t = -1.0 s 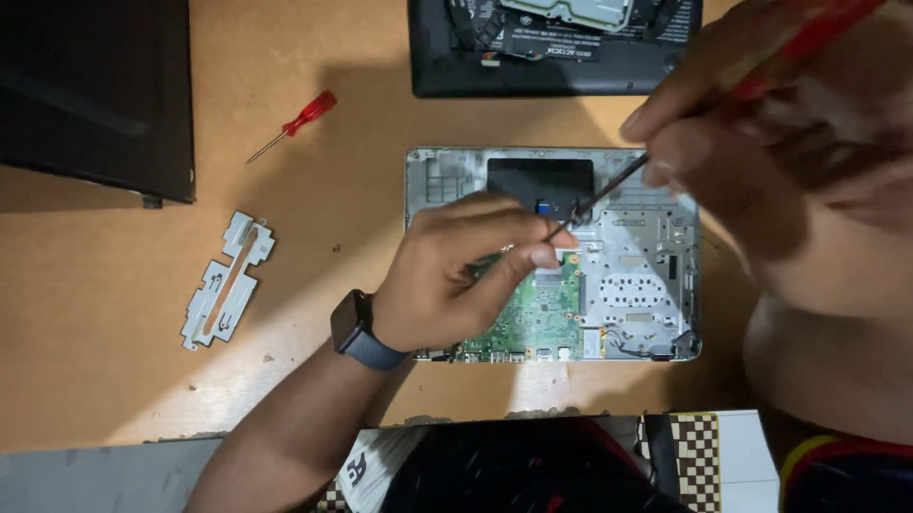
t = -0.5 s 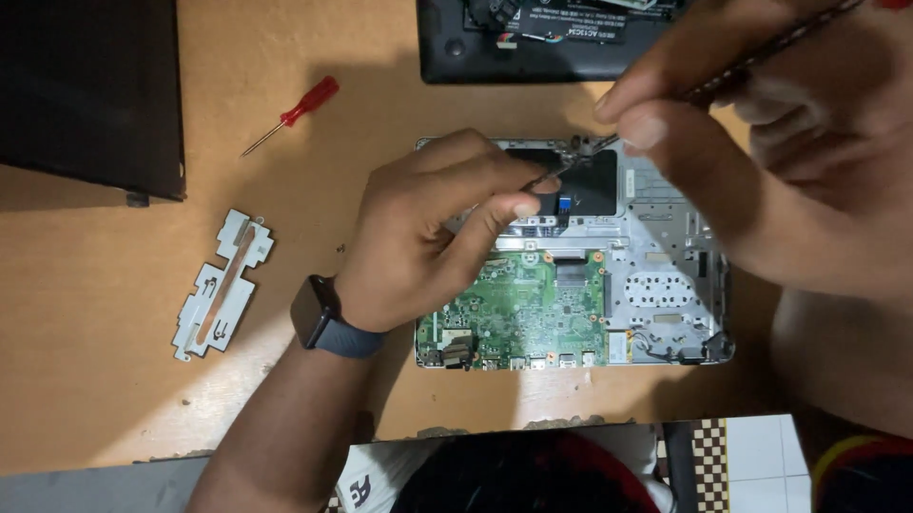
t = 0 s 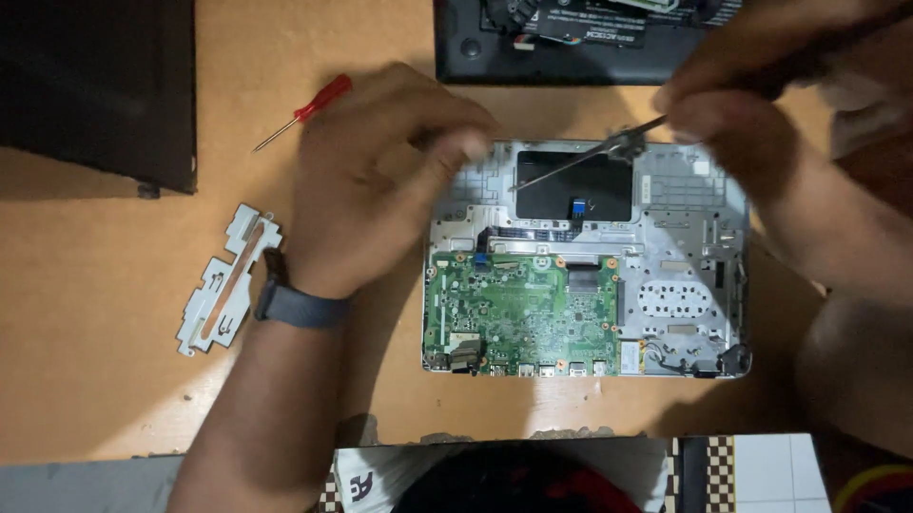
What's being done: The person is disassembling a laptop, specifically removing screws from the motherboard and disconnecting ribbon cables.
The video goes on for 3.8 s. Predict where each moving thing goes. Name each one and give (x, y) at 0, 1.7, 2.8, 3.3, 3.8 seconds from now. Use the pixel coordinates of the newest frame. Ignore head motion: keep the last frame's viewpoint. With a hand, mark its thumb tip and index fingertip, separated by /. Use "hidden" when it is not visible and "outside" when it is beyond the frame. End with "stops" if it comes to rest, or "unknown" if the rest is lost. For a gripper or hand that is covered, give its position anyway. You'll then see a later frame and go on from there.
long red-handled screwdriver: (678, 114) (618, 171) (584, 211) (575, 222) (606, 222)
left hand: (471, 130)/(490, 133) (525, 238)/(530, 234) (496, 259)/(505, 265) (511, 273)/(518, 279) (527, 281)/(538, 277)
right hand: (663, 87)/(667, 107) (679, 45)/(702, 74) (601, 182)/(590, 177) unknown

